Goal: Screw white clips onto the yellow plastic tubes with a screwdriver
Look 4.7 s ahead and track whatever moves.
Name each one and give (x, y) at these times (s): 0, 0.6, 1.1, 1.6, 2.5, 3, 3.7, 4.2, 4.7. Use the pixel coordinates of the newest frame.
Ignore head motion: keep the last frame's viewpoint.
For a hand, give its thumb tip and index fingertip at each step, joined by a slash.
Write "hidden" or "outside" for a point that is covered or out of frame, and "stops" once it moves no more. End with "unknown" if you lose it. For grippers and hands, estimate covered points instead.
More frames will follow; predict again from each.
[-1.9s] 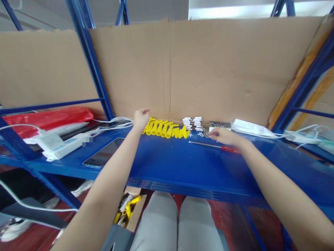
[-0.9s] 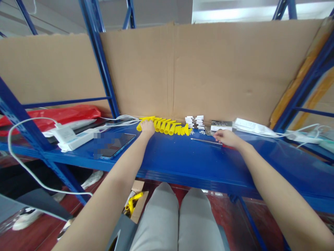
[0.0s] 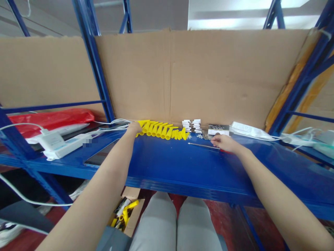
yellow T-shaped plastic tube handle: hidden hidden (140, 116) (149, 107) (168, 143) stops
right hand: (212, 142)/(212, 146) (212, 143)/(212, 146) (211, 142)/(212, 146) (213, 143)/(213, 146) (213, 141)/(213, 145) (213, 133)/(209, 133) (214, 134)/(210, 135) (204, 135)/(207, 136) (208, 133)/(206, 132)

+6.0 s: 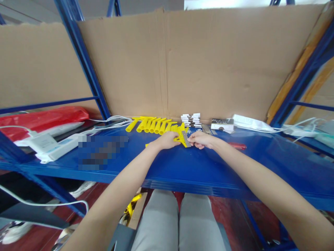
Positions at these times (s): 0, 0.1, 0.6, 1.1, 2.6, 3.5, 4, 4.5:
red-handled screwdriver: (223, 144) (223, 144) (223, 144) (223, 144) (217, 142) (225, 146) stops
left hand: (180, 143)/(179, 140) (180, 143)/(179, 140) (180, 140)/(186, 136) (180, 141)/(186, 136) (175, 140)/(180, 137) (178, 145)/(182, 142) (179, 144)/(183, 144) (179, 144)/(185, 144)
right hand: (187, 141)/(191, 143) (187, 141)/(191, 143) (186, 138)/(190, 140) (185, 139)/(187, 142) (205, 140)/(203, 142) (182, 131)/(181, 131) unknown

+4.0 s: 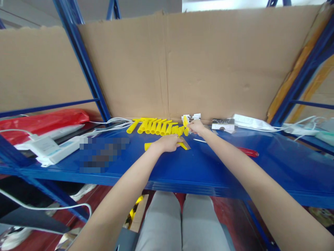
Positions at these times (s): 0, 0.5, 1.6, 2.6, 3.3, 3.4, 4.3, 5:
small yellow plastic clamp plate: (186, 128) (189, 127) (186, 141) (185, 132) (186, 144) stops

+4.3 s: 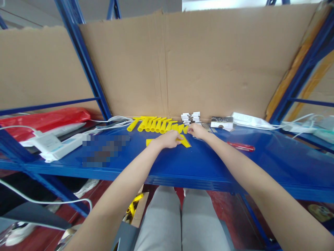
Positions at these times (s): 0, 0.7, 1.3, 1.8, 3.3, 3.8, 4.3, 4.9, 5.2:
yellow T-shaped plastic tube handle: (168, 141) (168, 141) (168, 140) (170, 139) (172, 146) stops
small yellow plastic clamp plate: (185, 141) (185, 142) (185, 142) (187, 139) (180, 131) stops
small silver screw: hidden hidden hidden hidden hidden (195, 124) (186, 132) stops
left hand: (181, 142)/(184, 141) (180, 143)/(183, 143) (180, 143)/(183, 143) (183, 140)/(185, 140) (183, 134)/(185, 132) stops
right hand: (189, 131)/(187, 133) (185, 134)/(183, 136) (189, 136)/(181, 140) (184, 136)/(182, 135) (202, 130)/(200, 130) (196, 128)/(196, 131) (186, 133)/(188, 137) stops

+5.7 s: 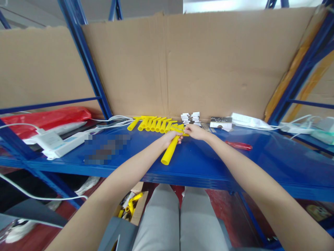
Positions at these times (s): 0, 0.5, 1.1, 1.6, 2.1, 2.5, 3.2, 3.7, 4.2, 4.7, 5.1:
yellow T-shaped plastic tube handle: (172, 146) (172, 146) (171, 147) (170, 145) (170, 144) (170, 146) (171, 146) (171, 147) (171, 147) (167, 145) (165, 145)
red-handled screwdriver: (223, 142) (223, 142) (223, 142) (223, 142) (223, 142) (223, 130) (218, 129) (217, 129) (216, 127) (209, 128) (208, 132)
small yellow plastic clamp plate: (180, 132) (180, 132) (179, 131) (177, 128) (176, 127) (177, 129) (179, 130) (179, 130) (178, 130) (173, 126) (172, 127)
left hand: (182, 135)/(184, 132) (182, 132)/(183, 130) (183, 132)/(182, 131) (181, 132)/(180, 130) (180, 132)/(180, 129) (180, 134)/(180, 131) (183, 134)/(182, 133) (183, 134)/(182, 133) (183, 134)/(183, 133) (176, 132)/(176, 132) (175, 132)/(175, 133)
right hand: (185, 130)/(187, 133) (185, 131)/(186, 132) (184, 131)/(186, 130) (200, 110)/(201, 110) (221, 144)/(228, 144) (226, 131)/(228, 130) (220, 130)/(222, 129) (219, 130)/(222, 129) (219, 126)/(220, 126) (212, 129)/(214, 126) (211, 133)/(214, 133)

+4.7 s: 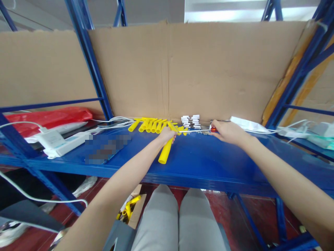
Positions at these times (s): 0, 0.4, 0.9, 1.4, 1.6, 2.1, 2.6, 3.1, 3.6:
red-handled screwdriver: (209, 130) (208, 134) (208, 134) (208, 135) stops
right hand: (211, 131)/(214, 129) (211, 135)/(213, 135) stops

